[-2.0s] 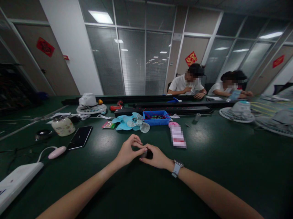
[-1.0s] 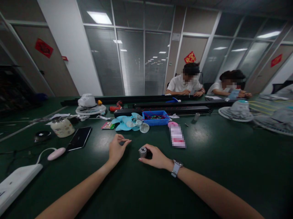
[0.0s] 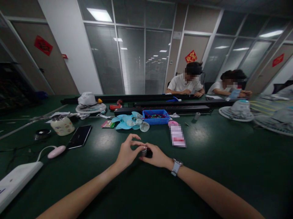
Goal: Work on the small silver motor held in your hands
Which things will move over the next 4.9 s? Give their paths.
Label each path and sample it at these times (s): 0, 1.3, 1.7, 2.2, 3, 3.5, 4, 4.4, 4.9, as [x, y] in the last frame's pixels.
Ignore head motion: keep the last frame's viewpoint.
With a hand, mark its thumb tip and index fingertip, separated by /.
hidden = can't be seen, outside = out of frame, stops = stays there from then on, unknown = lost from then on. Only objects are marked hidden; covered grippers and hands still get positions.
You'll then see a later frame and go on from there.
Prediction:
left hand: [145, 146]/[140, 139] [145, 149]/[141, 142] [146, 148]/[139, 143] [146, 149]/[141, 140] [146, 148]/[140, 139] [147, 148]/[140, 140] [146, 148]/[142, 135] [133, 136]/[126, 134] [126, 139]/[121, 134]

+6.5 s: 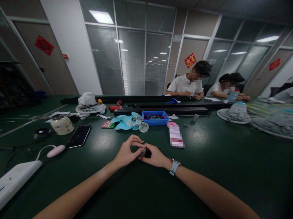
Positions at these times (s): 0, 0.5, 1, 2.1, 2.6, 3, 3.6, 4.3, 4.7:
left hand: [143, 149]/[142, 144] [146, 148]/[139, 142] [144, 149]/[142, 142] [145, 148]/[142, 143] [145, 148]/[142, 141] [146, 148]/[139, 141] [146, 148]/[142, 139] [144, 145]/[137, 140] [124, 139]/[120, 139]
right hand: [139, 159]/[140, 150] [140, 159]/[139, 151] [139, 159]/[139, 150] [140, 159]/[139, 150] [140, 158]/[138, 148] [140, 156]/[141, 149] [140, 156]/[147, 150] [140, 158]/[145, 151] [140, 158]/[144, 151]

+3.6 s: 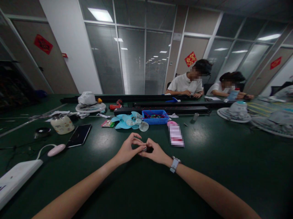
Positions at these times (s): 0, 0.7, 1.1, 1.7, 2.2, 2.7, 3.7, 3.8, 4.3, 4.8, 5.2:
left hand: [146, 147]/[141, 138] [144, 144]/[137, 139] [124, 138]/[120, 138] [127, 139]/[122, 137] [144, 145]/[138, 140] [146, 147]/[140, 141] [146, 147]/[140, 142] [146, 147]/[141, 141] [146, 149]/[143, 138] [147, 147]/[140, 140] [127, 134]/[121, 133]

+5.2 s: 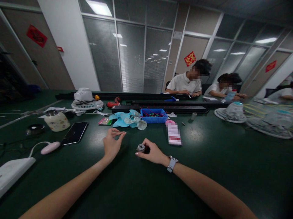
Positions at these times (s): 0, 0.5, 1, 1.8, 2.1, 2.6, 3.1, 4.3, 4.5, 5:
left hand: [125, 133]/[119, 131] [121, 136]/[116, 133] [135, 136]/[128, 133] [142, 145]/[138, 140] [144, 146]/[139, 141] stops

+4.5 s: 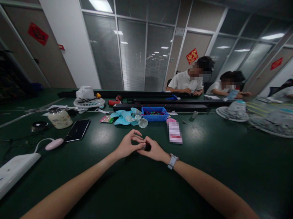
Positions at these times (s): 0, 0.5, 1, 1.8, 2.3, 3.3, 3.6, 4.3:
left hand: [145, 145]/[142, 136] [146, 144]/[140, 137] [146, 144]/[141, 136] [146, 144]/[140, 136] [146, 143]/[139, 137] [142, 139]/[137, 133] unknown

